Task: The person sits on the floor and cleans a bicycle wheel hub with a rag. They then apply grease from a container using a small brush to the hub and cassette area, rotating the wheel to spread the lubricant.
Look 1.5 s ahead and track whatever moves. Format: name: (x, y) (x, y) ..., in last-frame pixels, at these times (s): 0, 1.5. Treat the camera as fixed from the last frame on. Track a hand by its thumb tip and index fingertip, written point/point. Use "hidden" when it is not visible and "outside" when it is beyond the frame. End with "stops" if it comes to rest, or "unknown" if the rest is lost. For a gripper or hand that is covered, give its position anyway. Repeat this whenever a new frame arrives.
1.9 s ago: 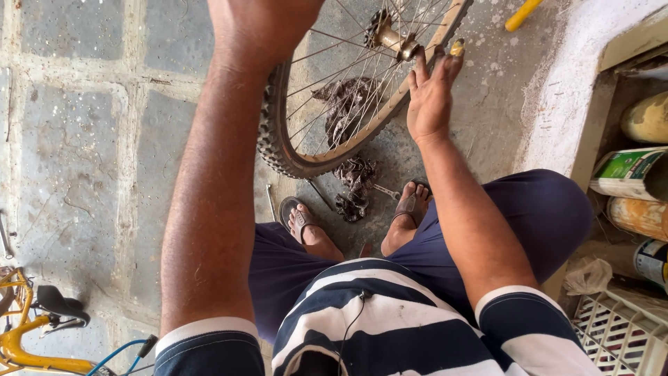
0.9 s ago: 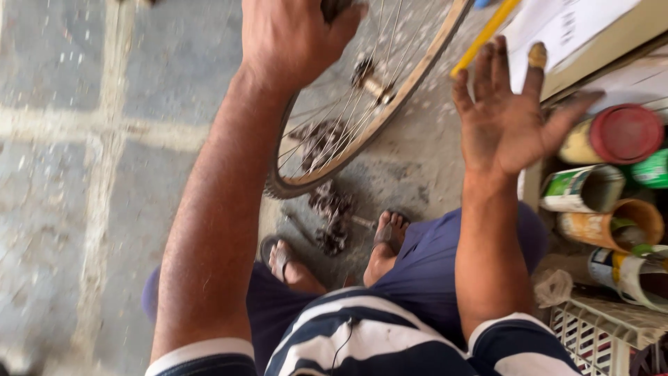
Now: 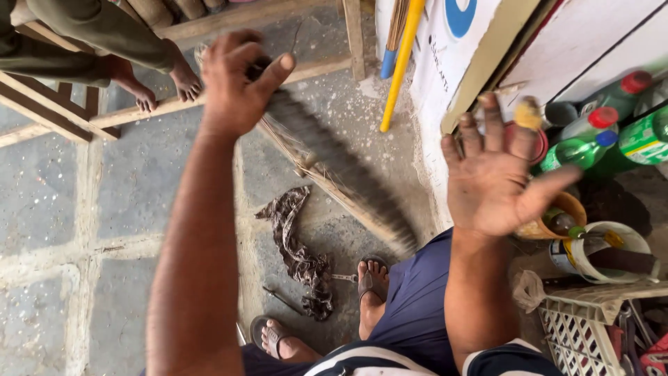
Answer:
bicycle wheel with knobby tire: (318, 157) (286, 167)
left hand: (295, 67)/(274, 63) (209, 134)/(194, 142)
right hand: (575, 172)/(526, 105) (342, 176)/(334, 162)

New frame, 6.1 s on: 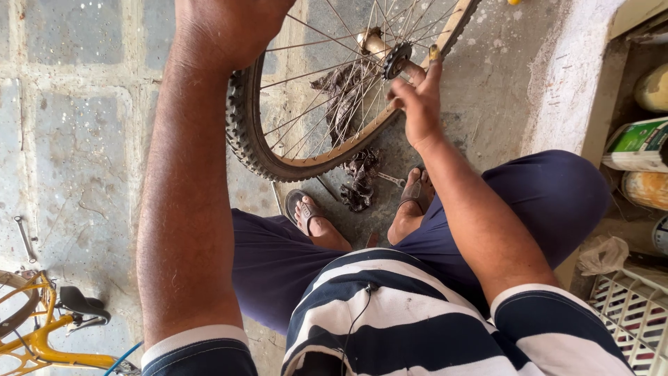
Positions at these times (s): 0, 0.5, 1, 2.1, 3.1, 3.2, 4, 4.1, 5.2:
bicycle wheel with knobby tire: hidden hidden (388, 42) (402, 41) (400, 39) (397, 46) (395, 39) (395, 39) (379, 44)
right hand: (398, 84)/(439, 48) (386, 102)/(416, 53) (385, 97)/(439, 53) (406, 95)/(442, 49) (417, 102)/(443, 56) (414, 101)/(439, 54) (403, 97)/(430, 51) (407, 93)/(430, 48) (405, 98)/(419, 45)

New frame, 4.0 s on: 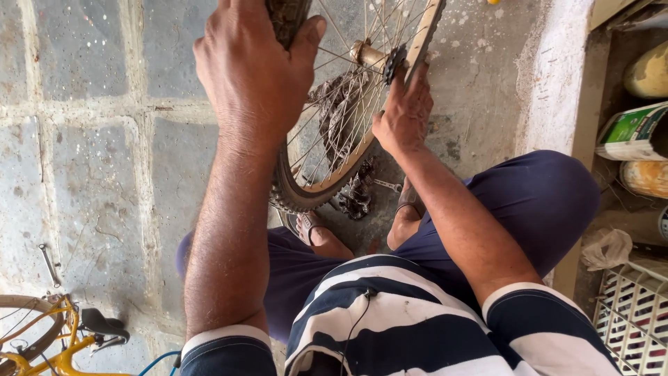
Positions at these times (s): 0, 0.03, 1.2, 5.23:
bicycle wheel with knobby tire: (371, 57) (370, 58) (358, 63) (364, 56)
left hand: (317, 23)/outside (314, 24)/outside (285, 22)/(256, 8) (283, 1)/(258, 9)
right hand: (388, 105)/(410, 61) (391, 102)/(409, 59) (390, 106)/(397, 58) (375, 110)/(391, 69)

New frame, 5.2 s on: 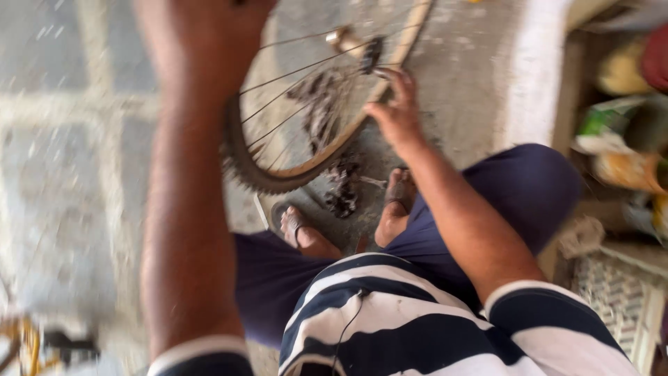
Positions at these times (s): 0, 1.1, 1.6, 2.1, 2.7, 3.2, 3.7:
bicycle wheel with knobby tire: (353, 46) (390, 57) (311, 42) (305, 103) (302, 102) (324, 68) (341, 89)
left hand: outside (273, 90)/(236, 45) (241, 45)/(179, 4) (279, 85)/(220, 23) (278, 88)/(215, 30) (289, 98)/(200, 16) (259, 101)/(203, 39)
right hand: (363, 105)/(378, 63) (614, 180)/(626, 164) (594, 164)/(599, 146) (527, 103)/(525, 85) (539, 107)/(531, 86) (560, 84)/(552, 50) (547, 112)/(551, 63)

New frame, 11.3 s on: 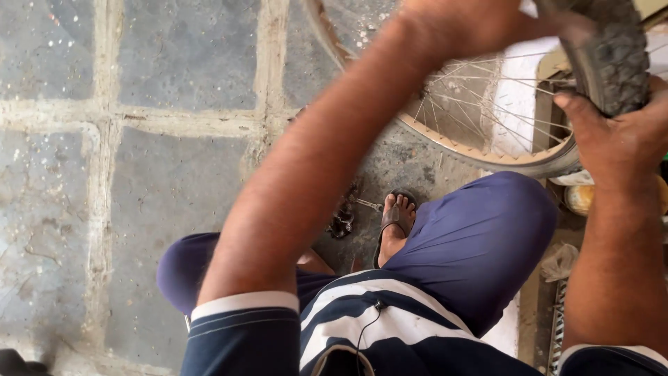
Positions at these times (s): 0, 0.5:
bicycle wheel with knobby tire: (501, 73) (464, 72)
right hand: (565, 103)/(601, 80) (587, 155)/outside

